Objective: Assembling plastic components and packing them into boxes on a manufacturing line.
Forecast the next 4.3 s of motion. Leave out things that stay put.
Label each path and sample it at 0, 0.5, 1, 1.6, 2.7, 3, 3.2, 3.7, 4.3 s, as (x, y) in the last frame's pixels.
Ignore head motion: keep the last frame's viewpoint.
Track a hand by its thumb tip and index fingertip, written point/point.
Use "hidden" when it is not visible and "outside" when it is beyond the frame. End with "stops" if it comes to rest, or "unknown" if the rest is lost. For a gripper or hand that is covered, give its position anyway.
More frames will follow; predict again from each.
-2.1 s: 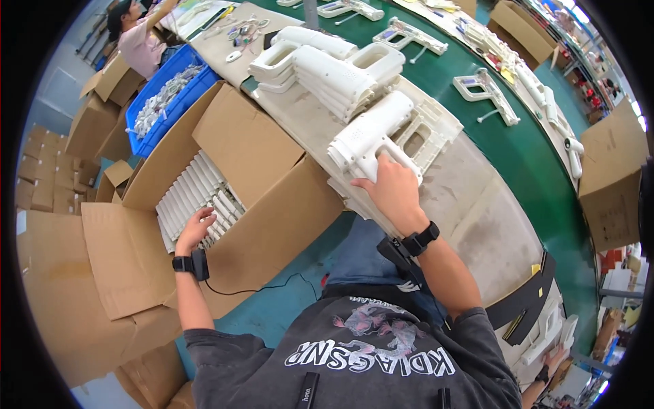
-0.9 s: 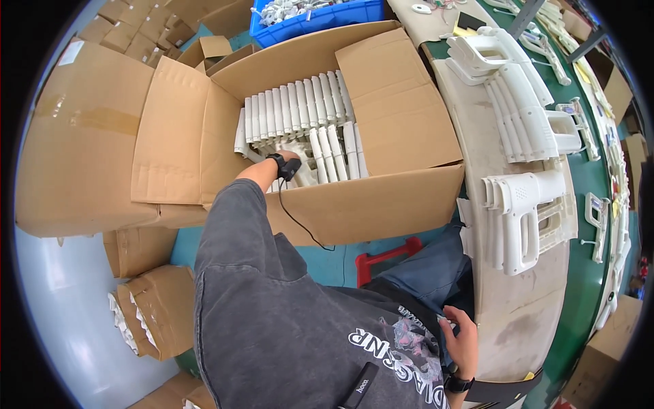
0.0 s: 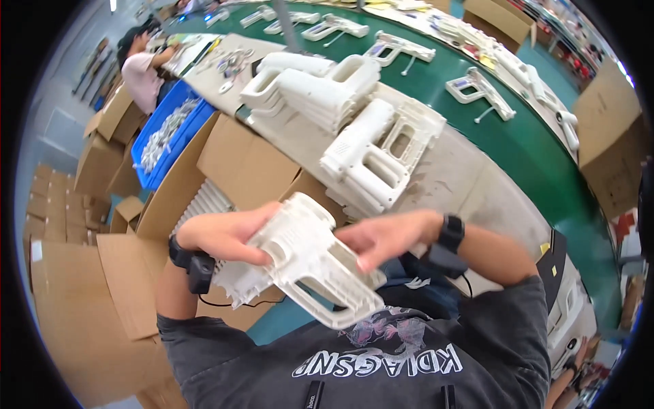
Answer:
stack of cream shell halves: (305, 258) (386, 216) (427, 105) (421, 118) (409, 124) (413, 116) stops
left hand: (270, 257)/(298, 211) (357, 201)/(392, 165) (419, 77)/(419, 71) (418, 90)/(421, 90) (401, 97)/(408, 88) (390, 76)/(396, 62) (236, 131)/(239, 121) (240, 224)/(234, 240) (233, 238)/(234, 243)
right hand: (351, 271)/(320, 260) (413, 262)/(388, 224) (438, 126)/(445, 115) (428, 132)/(421, 131) (407, 139)/(420, 148) (437, 158)/(438, 167) (477, 208)/(474, 217) (476, 226)/(477, 235) (470, 232)/(471, 242)

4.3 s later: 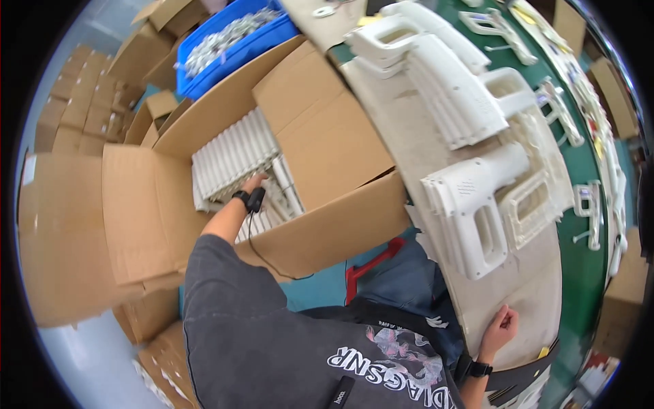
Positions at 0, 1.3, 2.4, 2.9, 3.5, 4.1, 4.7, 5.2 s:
stack of white shell covers: (278, 194) (393, 238) (511, 208) (499, 167) (490, 157) (502, 176) (494, 196) (494, 196)
left hand: (259, 181)/(258, 185) (349, 232)/(374, 181) (421, 120)/(432, 55) (431, 161)/(425, 140) (447, 170)/(442, 138) (427, 159)/(434, 138) (357, 120)/(347, 102) (283, 161)/(274, 174)
right hand: (504, 304)/(499, 312) (454, 337)/(496, 292) (479, 290)/(506, 247) (452, 227)/(487, 213) (447, 218)/(483, 202) (456, 205)/(483, 209) (487, 279)/(501, 257) (517, 303)/(515, 298)

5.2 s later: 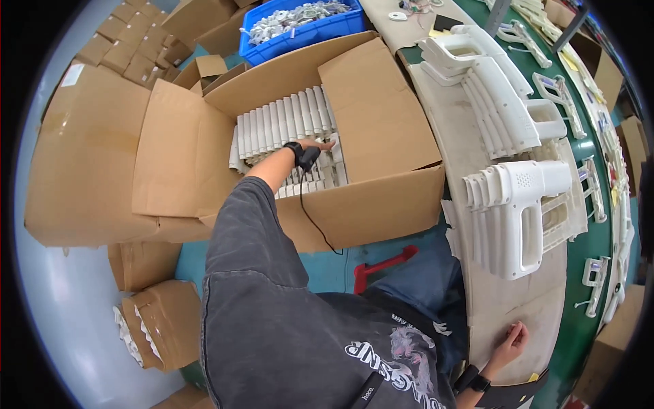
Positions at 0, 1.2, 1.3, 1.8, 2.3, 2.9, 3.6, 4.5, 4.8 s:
stack of white shell covers: (329, 164) (238, 140) (236, 134) (493, 336) (574, 356) (566, 191) (555, 185) (546, 206) (546, 206)
toy gun half with motor: (596, 281) (596, 281) (596, 281) (596, 281) (596, 281) (596, 281) (596, 281) (590, 301) (592, 306)
left hand: (334, 143)/(319, 155) (217, 143)/(226, 130) (212, 140)/(222, 117) (464, 311)/(507, 268) (519, 333)/(580, 264) (490, 211)/(501, 151) (486, 203)/(487, 153) (456, 314)/(455, 307) (494, 353)/(505, 340)
right hand: (518, 325)/(516, 322) (532, 318)/(532, 313) (532, 314)/(533, 305) (545, 290)/(488, 305) outside/(523, 380) (542, 246)/(556, 239) (504, 216)/(531, 218) (575, 293)/(579, 294) (574, 299)/(577, 300)

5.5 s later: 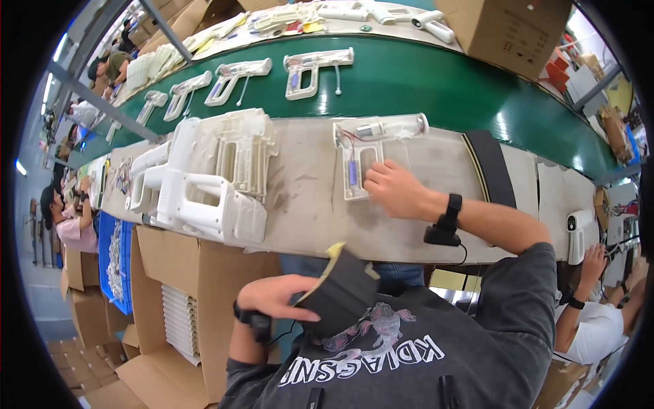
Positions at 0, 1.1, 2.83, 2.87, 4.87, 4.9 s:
toy gun half with motor: (372, 145) (375, 183) (375, 183) (375, 183) (384, 186) (384, 186)
black foam pad sheet with yellow backing: (339, 289) (334, 272) (332, 269) (332, 270) (453, 217) (453, 217)
white shell cover: (186, 189) (186, 189) (186, 189) (186, 189) (385, 179) (385, 180)
small black foam pad: hidden (334, 258) (376, 168) (376, 168) hidden hidden
left hand: (319, 318)/(340, 294) (338, 288)/(336, 266) (323, 274)/(327, 253) (322, 274)/(326, 253) (370, 188)/(393, 151) (370, 189)/(392, 152)
right hand: (376, 200)/(374, 191) (354, 265)/(342, 253) (367, 208)/(349, 203) (367, 208)/(349, 204) (427, 190)/(424, 156) (426, 190)/(424, 156)

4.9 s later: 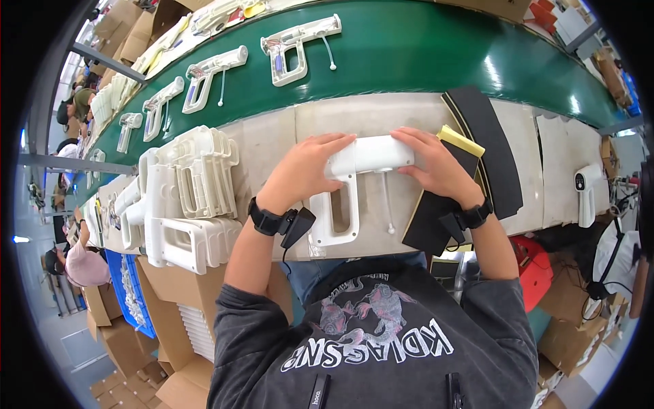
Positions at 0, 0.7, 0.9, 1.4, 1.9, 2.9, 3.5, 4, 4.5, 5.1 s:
toy gun half with motor: (353, 176) (353, 176) (354, 177) (354, 176) (353, 176) (560, 157) stops
toy gun half with motor: (294, 46) (294, 46) (294, 46) (294, 46) (294, 46) (319, 39) (308, 94) (335, 177) (330, 180) (330, 180)
black foam pad sheet with yellow backing: (439, 199) (439, 199) (439, 199) (439, 199) (439, 199) (439, 199) (439, 199) (433, 208) (330, 233) (315, 248)
white shell cover: (350, 171) (351, 171) (351, 171) (353, 170) (351, 171) (563, 156) stops
left hand: (338, 182)/(355, 136) (335, 183)/(350, 137) (335, 183)/(350, 138) (340, 184)/(350, 138) (341, 190)/(344, 139) (334, 62)/(280, 52) (313, 138)/(263, 114) (342, 223)/(291, 197) (334, 260)/(332, 237) (309, 271)/(310, 252)
right hand: (405, 169)/(395, 132) (406, 169)/(392, 130) (405, 168)/(391, 130) (406, 166)/(389, 131) (395, 167)/(375, 132) (554, 180)/(559, 184) (494, 172)/(500, 149) (453, 155)/(444, 143) (337, 208)/(321, 195) (335, 196)/(325, 188)

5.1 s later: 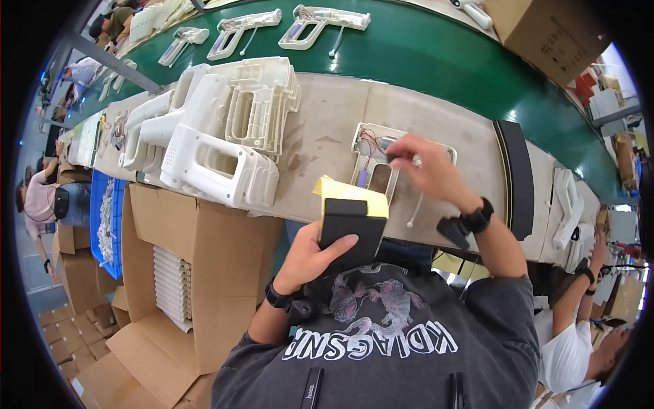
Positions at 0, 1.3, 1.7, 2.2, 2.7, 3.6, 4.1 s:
black foam pad sheet with yellow backing: (353, 220) (347, 242) (350, 241) (472, 215) (471, 205) (466, 212) (466, 212)
white shell cover: (199, 148) (199, 148) (199, 148) (199, 148) (199, 138) (395, 159) (394, 158)
small black foam pad: (393, 156) (399, 143) (399, 143) (399, 143) (399, 143) hidden hidden
left hand: (353, 238)/(355, 220) (345, 259)/(349, 241) (347, 259)/(351, 238) (231, 165)/(209, 137) (202, 149)/(169, 99) (380, 168)/(408, 129) (380, 171)/(407, 131)
right hand: (395, 174)/(388, 163) (380, 185)/(366, 176) (385, 188)/(366, 175) (500, 205)/(496, 180) (498, 201)/(499, 176) (441, 177)/(441, 141) (437, 170)/(435, 137)

